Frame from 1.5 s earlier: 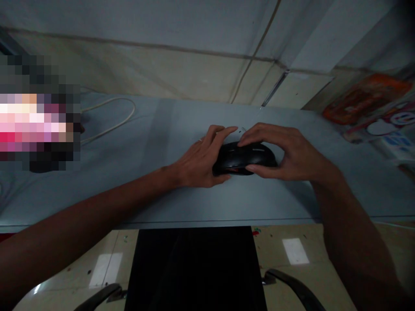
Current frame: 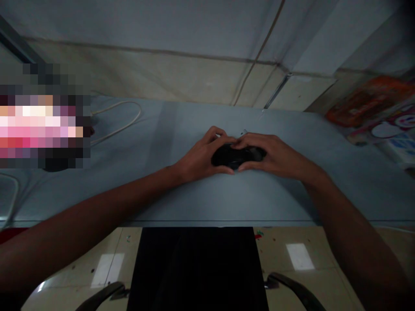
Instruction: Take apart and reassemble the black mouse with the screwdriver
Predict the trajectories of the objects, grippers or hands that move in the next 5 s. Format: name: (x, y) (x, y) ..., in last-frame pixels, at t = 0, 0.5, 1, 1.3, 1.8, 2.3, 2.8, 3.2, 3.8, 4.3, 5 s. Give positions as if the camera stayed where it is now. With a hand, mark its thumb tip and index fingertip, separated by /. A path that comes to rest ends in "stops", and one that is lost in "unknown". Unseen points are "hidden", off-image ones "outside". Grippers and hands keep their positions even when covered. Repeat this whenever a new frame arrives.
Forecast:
black mouse base: (237, 162) (238, 166) (237, 164) (233, 153) (211, 130) (220, 144) (220, 147) (220, 147) (220, 147) (224, 151) (225, 147)
black mouse top shell: (236, 155) (236, 158) (236, 156) (233, 146) hidden hidden hidden hidden hidden hidden hidden
left hand: (237, 178)/(238, 143) (229, 169)/(235, 144) (229, 170)/(235, 145) (234, 152)/(232, 138) (203, 113)/(207, 126) (216, 124)/(215, 139) (218, 127)/(216, 141) (217, 127)/(214, 142) (218, 128)/(214, 142) (221, 132)/(219, 142) (234, 159)/(241, 147)
right hand: (238, 172)/(234, 152) (237, 172)/(230, 153) (234, 169)/(228, 153) (232, 162)/(226, 139) (245, 144)/(232, 135) (246, 144)/(237, 146) (246, 141)/(237, 139) (242, 143)/(240, 143) (238, 148)/(236, 150) (237, 159)/(235, 145) (254, 159)/(246, 133)

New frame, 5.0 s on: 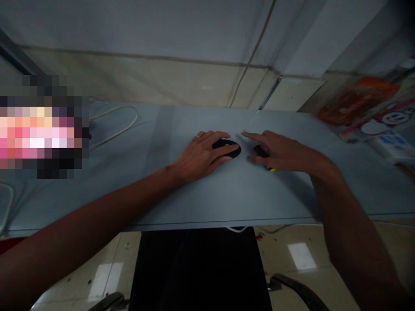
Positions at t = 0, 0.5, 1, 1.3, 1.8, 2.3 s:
black and yellow screwdriver: (259, 151) (279, 106) (291, 121) (303, 122) (298, 123) (300, 123)
left hand: (231, 159)/(237, 147) (228, 161)/(236, 148) (231, 165)/(239, 153) stops
right hand: (251, 159)/(243, 134) (277, 118)/(302, 95) (290, 116)/(312, 80) (305, 115)/(330, 80) (304, 119)/(321, 85) (298, 116)/(315, 81)

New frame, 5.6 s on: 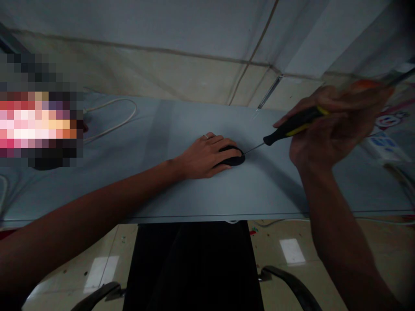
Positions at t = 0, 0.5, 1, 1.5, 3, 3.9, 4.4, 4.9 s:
black and yellow screwdriver: hidden (277, 124) (279, 125) (281, 130) (289, 130) (283, 122) (262, 140) (260, 154)

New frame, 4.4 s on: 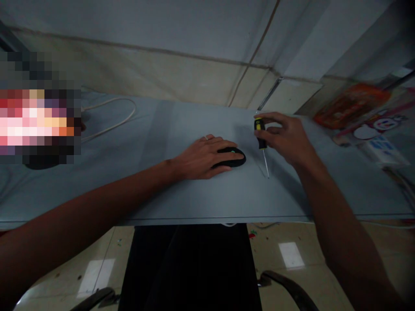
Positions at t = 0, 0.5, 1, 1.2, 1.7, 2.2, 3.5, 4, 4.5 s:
black mouse base: (228, 156) (233, 154) (237, 158) (232, 153) (226, 151) stops
black mouse top shell: hidden hidden (236, 153) (231, 145) stops
black and yellow screwdriver: (262, 142) (260, 157) stops
left hand: (233, 170)/(242, 158) (233, 164)/(246, 156) (242, 175)/(249, 170) (238, 168)/(246, 165) (208, 137)/(218, 129) (207, 140)/(215, 142) (205, 147)/(209, 155) stops
right hand: (253, 133)/(255, 119) (245, 132)/(242, 131) (240, 141)/(240, 152) (237, 141)/(230, 140) (233, 144)/(227, 136) (249, 132)/(243, 131) (245, 137)/(238, 137) stops

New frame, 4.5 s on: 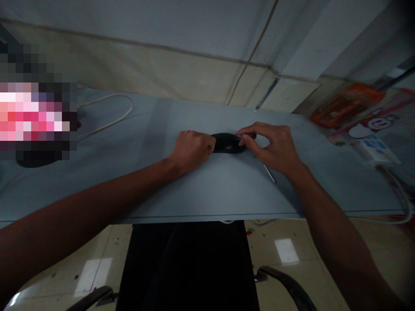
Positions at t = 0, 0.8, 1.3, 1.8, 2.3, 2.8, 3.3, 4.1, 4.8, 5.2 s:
black and yellow screwdriver: (257, 155) (257, 155) (257, 155) (258, 153) (274, 119) (296, 114) (293, 119) (287, 118) (298, 122) (291, 122)
left hand: (204, 146)/(208, 154) (219, 154)/(230, 143) (220, 150)/(228, 142) (212, 132)/(221, 133) (229, 160)/(237, 142) (220, 162)/(236, 146) (219, 163)/(235, 147) (232, 169)/(236, 148) (228, 164)/(233, 146) (229, 163)/(233, 144)
right hand: (241, 137)/(234, 137) (252, 127)/(245, 122) (261, 121)/(255, 119) (244, 146)/(239, 135) (272, 109)/(283, 95) (299, 104)/(338, 64) (291, 113)/(322, 82) (298, 117)/(305, 91) (300, 114)/(291, 91) (291, 116)/(280, 109)

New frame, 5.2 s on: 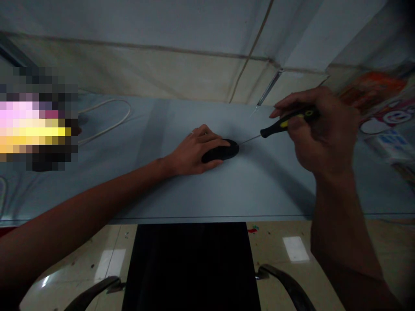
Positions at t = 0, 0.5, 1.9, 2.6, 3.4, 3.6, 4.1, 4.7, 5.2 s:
black and yellow screwdriver: (281, 124) (262, 117) (270, 119) (257, 111) (293, 106) (259, 137) (251, 152) (247, 156) (253, 156)
left hand: (225, 164)/(230, 145) (220, 161)/(233, 148) (221, 161)/(236, 149) (222, 161)/(236, 148) (221, 161)/(236, 146) (221, 160)/(236, 146) (220, 160)/(232, 146) (219, 155)/(229, 142) (218, 155)/(230, 144)
right hand: (286, 116)/(275, 108) (260, 124)/(254, 124) (260, 116)/(255, 113) (258, 122)/(248, 105) (272, 81)/(275, 68) (250, 117)/(247, 115) (242, 140)/(240, 134) (242, 143)/(242, 140) (240, 139)/(235, 134)

